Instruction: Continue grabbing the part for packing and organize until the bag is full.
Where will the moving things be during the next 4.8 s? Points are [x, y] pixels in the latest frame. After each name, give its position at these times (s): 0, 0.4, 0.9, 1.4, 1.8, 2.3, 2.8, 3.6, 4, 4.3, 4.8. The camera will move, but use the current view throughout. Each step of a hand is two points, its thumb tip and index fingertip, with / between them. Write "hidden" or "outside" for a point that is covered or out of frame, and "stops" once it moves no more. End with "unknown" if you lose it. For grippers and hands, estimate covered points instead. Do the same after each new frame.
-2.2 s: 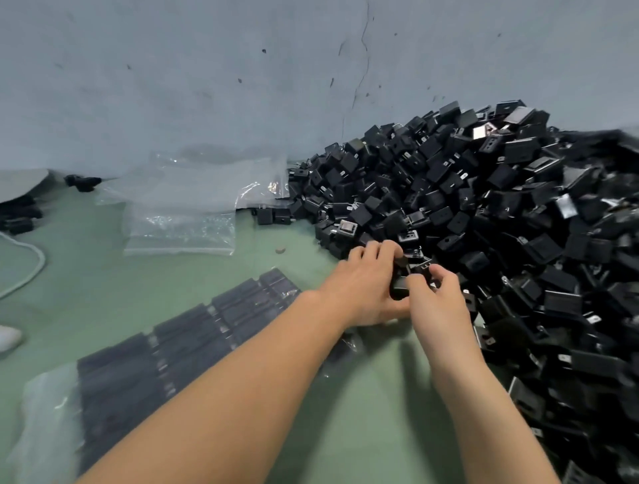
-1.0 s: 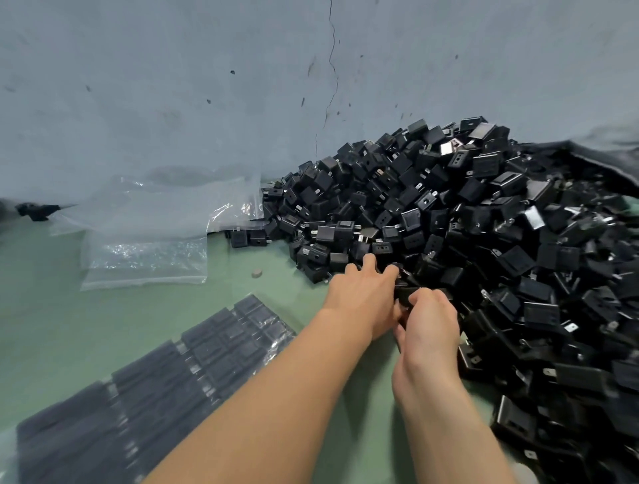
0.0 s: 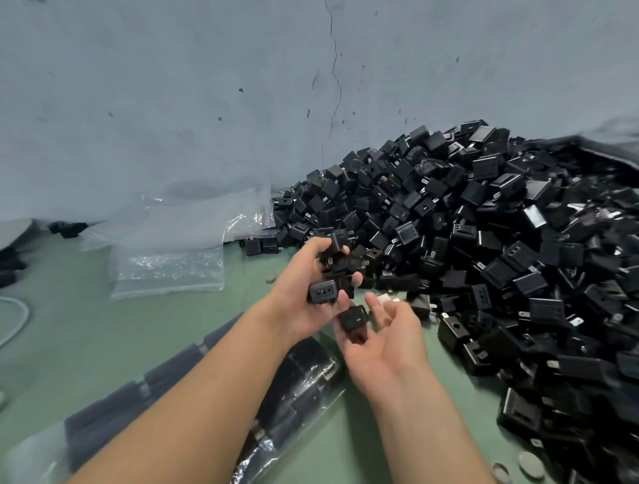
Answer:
clear zip bag of black adapters: [185, 384] [185, 384] [185, 384] [185, 384] [185, 384] [185, 384] [162, 456] outside outside outside [118, 480]
handful of black plug adapters: [336, 287] [354, 284] [386, 293] [269, 330] [238, 343] [230, 356] [229, 353] [146, 385] [187, 367] [236, 342] [235, 343]
black plug adapter: hidden [333, 248] [358, 268] outside outside outside outside hidden hidden hidden hidden
black plug adapter: hidden hidden hidden hidden hidden hidden hidden [97, 407] outside outside outside
left hand: [339, 243]/[352, 255] [341, 239]/[358, 252] [372, 266]/[373, 284] outside outside/[8, 481] outside outside [86, 442]/[93, 381] outside outside [31, 468]/[45, 460]
right hand: [375, 302]/[362, 290] [375, 281]/[371, 280] [389, 276]/[361, 276] [281, 278]/[257, 293] [245, 291]/[230, 306] [234, 302]/[220, 318] [237, 298]/[217, 316] [157, 331]/[109, 356] [190, 316]/[166, 319] [240, 300]/[219, 304] [239, 302]/[218, 308]

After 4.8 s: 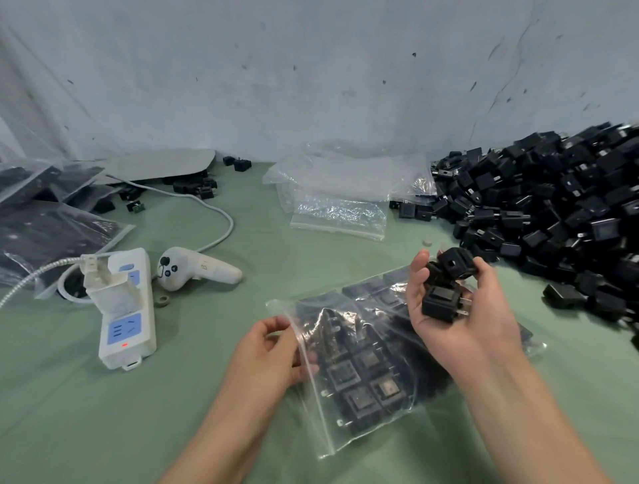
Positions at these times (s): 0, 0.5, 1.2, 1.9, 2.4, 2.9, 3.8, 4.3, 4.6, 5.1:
clear zip bag of black adapters: [379, 349] [382, 353] [386, 354] [427, 324] [427, 324] [381, 356] [386, 361] [387, 352] [384, 351] [426, 334]
handful of black plug adapters: [446, 283] [448, 287] [441, 291] [349, 298] [432, 279] [405, 308] [398, 327] [435, 291] [436, 307] [309, 313]
black plug adapter: hidden hidden hidden [332, 288] [266, 340] [299, 336] [341, 325] hidden hidden hidden
left hand: [300, 323]/[306, 322] [310, 327]/[321, 326] [330, 325]/[329, 325] [339, 290]/[334, 274] [254, 327]/[244, 318] [315, 319]/[319, 338] [320, 312]/[326, 320] [323, 309]/[332, 310] [256, 300]/[270, 305] [287, 302]/[315, 298]
right hand: [464, 249]/[430, 251] [465, 249]/[431, 254] [457, 255]/[421, 258] [342, 260]/[318, 272] [408, 271]/[396, 265] [372, 313]/[374, 299] [365, 329]/[359, 328] [412, 292]/[401, 279] [400, 269]/[400, 260] [274, 334]/[275, 263]

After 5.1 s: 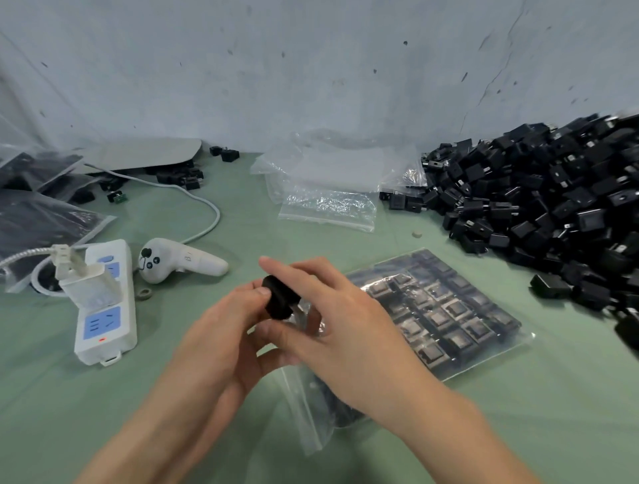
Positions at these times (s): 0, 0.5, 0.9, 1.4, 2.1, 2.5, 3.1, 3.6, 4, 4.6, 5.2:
clear zip bag of black adapters: [414, 324] [414, 324] [368, 337] [368, 340] [373, 346] [423, 323] [423, 323] [386, 334] [374, 341] stops
black plug adapter: [279, 297] [241, 330] [277, 320] [300, 319] hidden hidden hidden hidden hidden hidden hidden
black plug adapter: hidden hidden hidden hidden hidden [343, 307] [264, 331] [307, 314] hidden hidden hidden
handful of black plug adapters: hidden hidden hidden hidden hidden hidden hidden hidden [536, 247] [529, 261] [482, 297]
left hand: [272, 293]/[300, 288] [240, 322]/[247, 314] [276, 315]/[288, 313] [284, 302]/[296, 309] [313, 311]/[310, 289] [358, 325]/[352, 285] [265, 326]/[268, 323] [279, 319]/[292, 305] [213, 245]/[236, 231] [368, 211]/[389, 198] [447, 269]/[450, 234]
right hand: [257, 326]/[259, 252] [413, 250]/[400, 233] [408, 261]/[396, 245] [391, 269]/[375, 263] [384, 262]/[365, 257] [345, 223]/[310, 240] [521, 265]/[539, 247] [513, 279]/[556, 247] [485, 254]/[525, 226] [502, 265]/[512, 261] [493, 238]/[463, 246]

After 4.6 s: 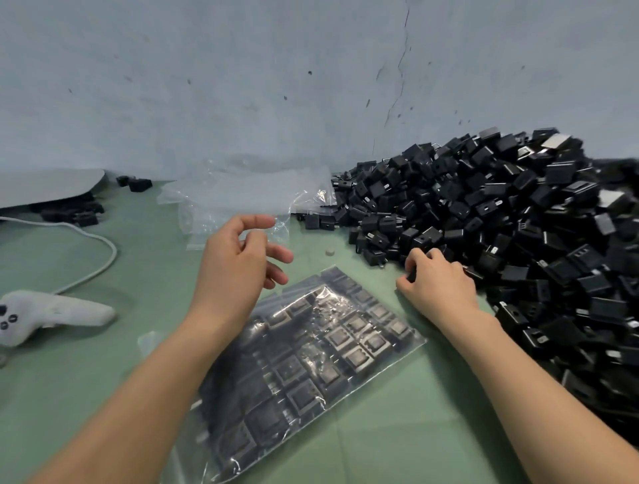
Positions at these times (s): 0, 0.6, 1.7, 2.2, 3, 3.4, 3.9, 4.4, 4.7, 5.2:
clear zip bag of black adapters: [295, 364] [295, 364] [295, 364] [295, 364] [279, 373] [225, 399] [225, 399] [249, 383] stops
handful of black plug adapters: [424, 267] [348, 317] [465, 296] [474, 311] [334, 305] [283, 331] [302, 339] [339, 319] [329, 323] [312, 326]
black plug adapter: hidden hidden hidden [420, 231] [202, 364] hidden hidden hidden hidden hidden
black plug adapter: hidden hidden hidden hidden hidden [247, 313] [82, 387] [187, 398] [188, 400] hidden
left hand: [254, 238]/[273, 223] [303, 295]/[304, 258] [403, 217]/[404, 219] [426, 232]/[418, 220] [203, 395]/[206, 358] [108, 332]/[126, 321] [98, 382]/[88, 354] [169, 411]/[160, 368] [153, 398]/[153, 378] [171, 395]/[173, 388]
right hand: [403, 274]/[412, 269] [352, 257]/[328, 267] [487, 262]/[461, 251] [491, 275]/[485, 276] [337, 257]/[324, 259] [264, 285]/[261, 287] [272, 283]/[263, 296] [320, 269]/[318, 280] [307, 271]/[304, 282] [296, 261]/[286, 289]

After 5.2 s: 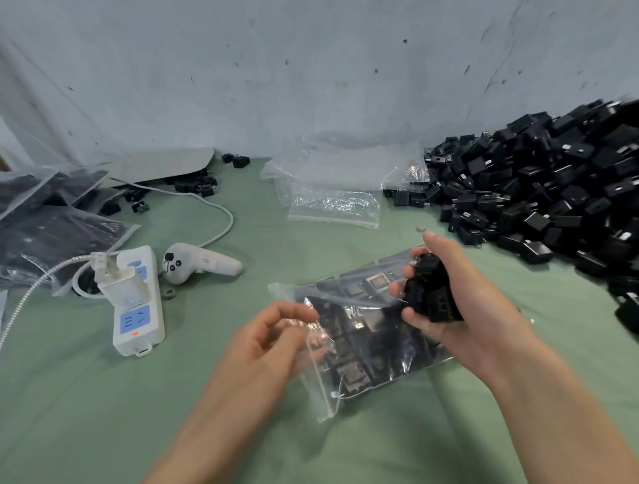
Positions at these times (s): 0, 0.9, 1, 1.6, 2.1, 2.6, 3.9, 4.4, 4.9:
clear zip bag of black adapters: [374, 329] [371, 334] [371, 334] [373, 329] [369, 333] [368, 341] [381, 323] [379, 324] [375, 323]
handful of black plug adapters: [430, 289] [417, 304] [424, 303] [419, 302] [421, 302] [398, 289] hidden hidden hidden
black plug adapter: hidden [279, 330] [282, 328] [299, 325] [294, 341] [296, 313] hidden hidden hidden
black plug adapter: hidden hidden hidden hidden hidden [379, 283] [329, 325] [343, 319] hidden
black plug adapter: hidden hidden hidden hidden hidden [412, 295] [487, 288] [482, 289] [464, 285]
left hand: [310, 329]/[317, 324] [273, 328]/[284, 341] [275, 326]/[282, 334] [350, 327]/[371, 345] [311, 339]/[297, 343] [299, 308]/[295, 313] [320, 326]/[316, 315] [333, 317]/[328, 326] [266, 298]/[271, 300]
right hand: [417, 231]/[407, 255] [399, 246]/[374, 257] [404, 249]/[381, 256] [399, 253]/[381, 256] [406, 254]/[386, 255] [392, 245]/[383, 240] [481, 255]/[481, 240] [473, 256]/[474, 243] [458, 242]/[452, 232]

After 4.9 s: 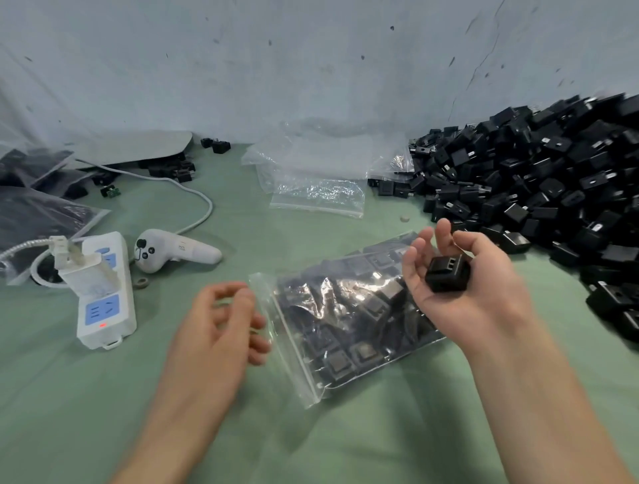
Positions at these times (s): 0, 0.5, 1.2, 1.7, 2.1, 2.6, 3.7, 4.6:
clear zip bag of black adapters: [359, 311] [359, 311] [367, 310] [361, 311] [338, 299] stops
black plug adapter: [448, 272] [311, 312] [312, 331] hidden hidden hidden hidden hidden
left hand: [246, 286]/[252, 288] [321, 325]/[317, 301] [280, 332]/[309, 313] [210, 326]/[240, 299] [485, 238]/[476, 209] [487, 232]/[467, 212] [596, 212]/[586, 219] [456, 180]/[425, 171]
right hand: [443, 230]/[438, 219] [312, 233]/[270, 250] [408, 249]/[398, 236] [443, 250]/[430, 234] [543, 257]/[526, 250] [535, 235]/[531, 227] [566, 223]/[550, 213] [581, 229]/[560, 213]

